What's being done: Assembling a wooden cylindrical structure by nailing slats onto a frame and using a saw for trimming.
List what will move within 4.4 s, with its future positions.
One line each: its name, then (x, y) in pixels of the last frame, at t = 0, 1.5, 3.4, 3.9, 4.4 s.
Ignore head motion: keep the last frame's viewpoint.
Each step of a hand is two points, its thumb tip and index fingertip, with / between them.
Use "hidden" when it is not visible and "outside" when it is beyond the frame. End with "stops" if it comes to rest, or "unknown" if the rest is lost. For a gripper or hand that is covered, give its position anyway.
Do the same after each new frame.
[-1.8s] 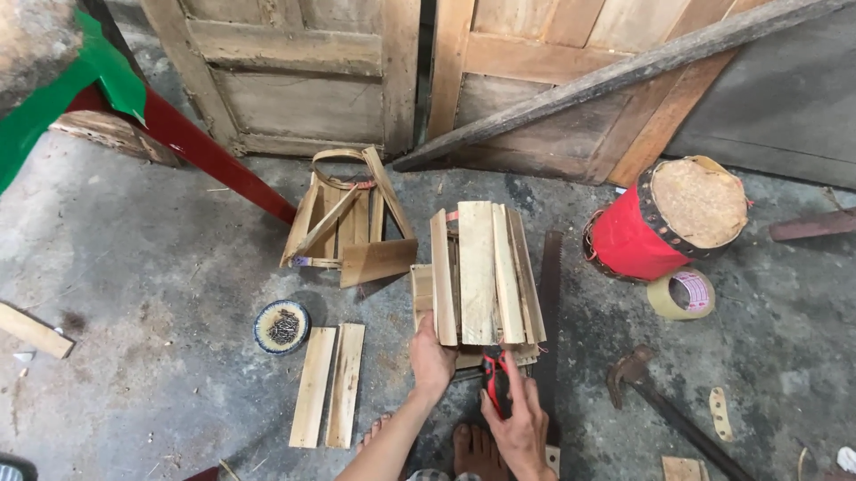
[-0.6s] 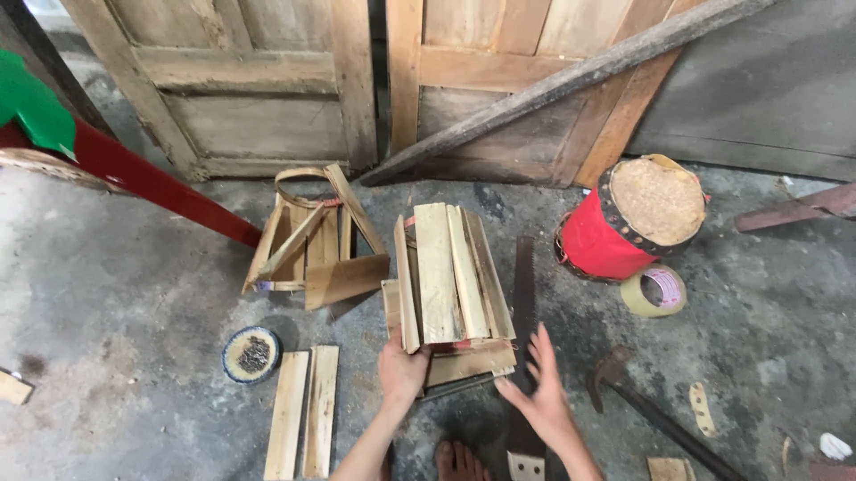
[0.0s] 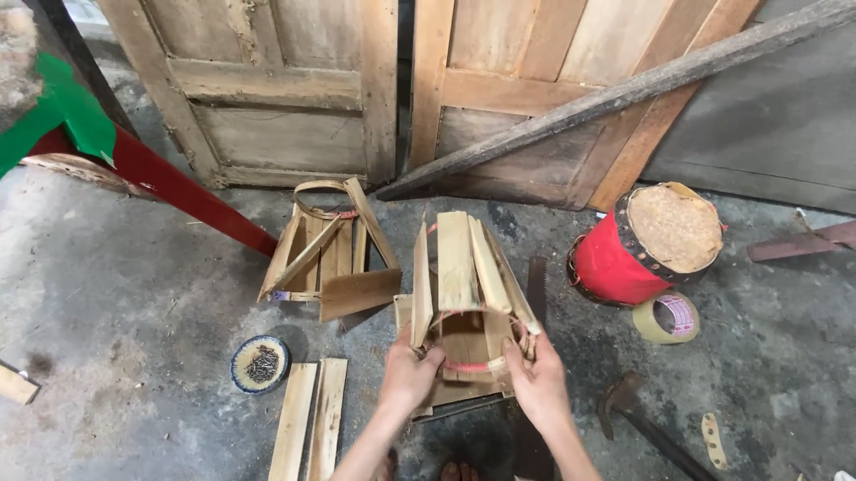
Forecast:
wooden slat cylinder: (468, 297) (480, 343) (475, 331) stops
left hand: (436, 355)/(422, 324) (422, 287)/(439, 285) (383, 446)/(374, 432) (309, 474)/(309, 449) (307, 466)/(341, 401)
right hand: (508, 347)/(516, 321) (546, 375)/(521, 352) (432, 452)/(448, 429) (445, 443)/(452, 428) outside/(660, 440)

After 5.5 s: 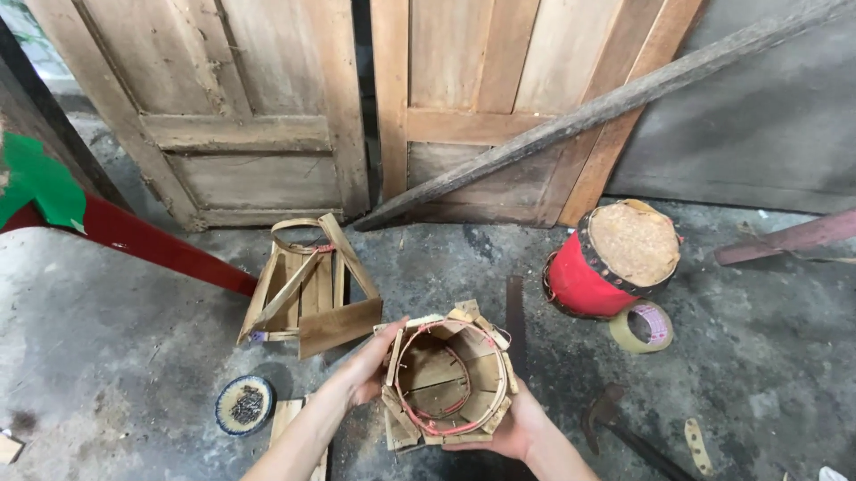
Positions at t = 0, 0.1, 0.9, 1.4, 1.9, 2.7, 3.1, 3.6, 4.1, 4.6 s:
wooden slat cylinder: (448, 375) (450, 375) (483, 380) (471, 381) (452, 393) (443, 354) (444, 362) (442, 360) stops
left hand: (405, 321)/(420, 330) (406, 319)/(422, 328) (437, 348)/(412, 309) (445, 369)/(413, 322) (436, 400)/(404, 314) (428, 423)/(380, 313) (428, 428)/(376, 323) (428, 427)/(376, 324) (426, 432)/(366, 320) (469, 420)/(457, 377)
right hand: (500, 362)/(455, 387) (507, 374)/(463, 390) (547, 370)/(529, 342) (529, 364)/(527, 334) (492, 386)/(496, 329) (482, 401)/(491, 311) (504, 425)/(497, 302) (492, 423)/(503, 308) (486, 404)/(493, 317) (485, 400)/(492, 315)

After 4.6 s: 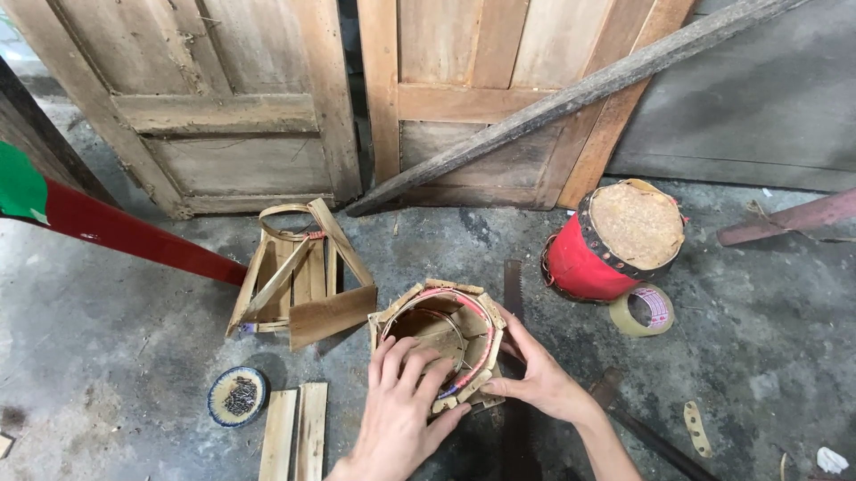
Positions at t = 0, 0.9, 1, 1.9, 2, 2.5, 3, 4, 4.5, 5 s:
wooden slat cylinder: (437, 345) (437, 344) (434, 343) (433, 344) (434, 345) (433, 345) (437, 345) (432, 323) (419, 297) (423, 308)
left hand: (465, 411)/(454, 367) (476, 414)/(459, 365) (471, 394)/(460, 356) (456, 366)/(465, 365) (456, 366)/(465, 368) (450, 361)/(465, 350) (409, 347)/(396, 292) (392, 361)/(404, 284) (398, 366)/(415, 301) (419, 371)/(432, 324)
right hand: (483, 390)/(490, 303) (485, 395)/(470, 360) (487, 395)/(471, 355) (483, 386)/(476, 365) (483, 386)/(477, 369) (481, 388)/(477, 367) (486, 386)/(472, 355) (481, 389)/(474, 364) (456, 367)/(455, 350) (455, 378)/(463, 347)

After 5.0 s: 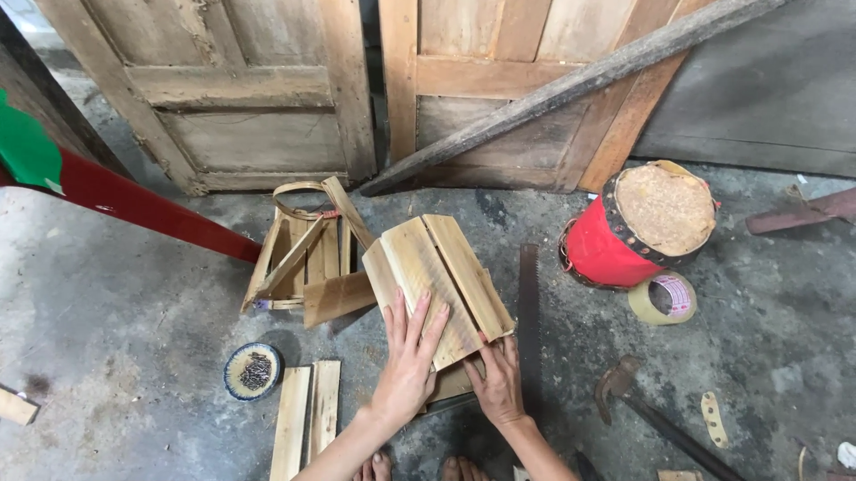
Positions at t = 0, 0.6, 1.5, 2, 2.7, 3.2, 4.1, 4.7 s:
red-handled pliers: hidden outside outside (577, 476) (475, 394) stops
left hand: (432, 355)/(446, 308) (426, 366)/(449, 315) (422, 362)/(451, 320) (414, 362)/(448, 318) (425, 356)/(452, 314) stops
right hand: (468, 363)/(477, 331) (474, 365)/(473, 339) outside outside/(592, 466) (473, 397)/(480, 359) (471, 399)/(476, 358) (472, 402)/(482, 357) (470, 400)/(484, 355)

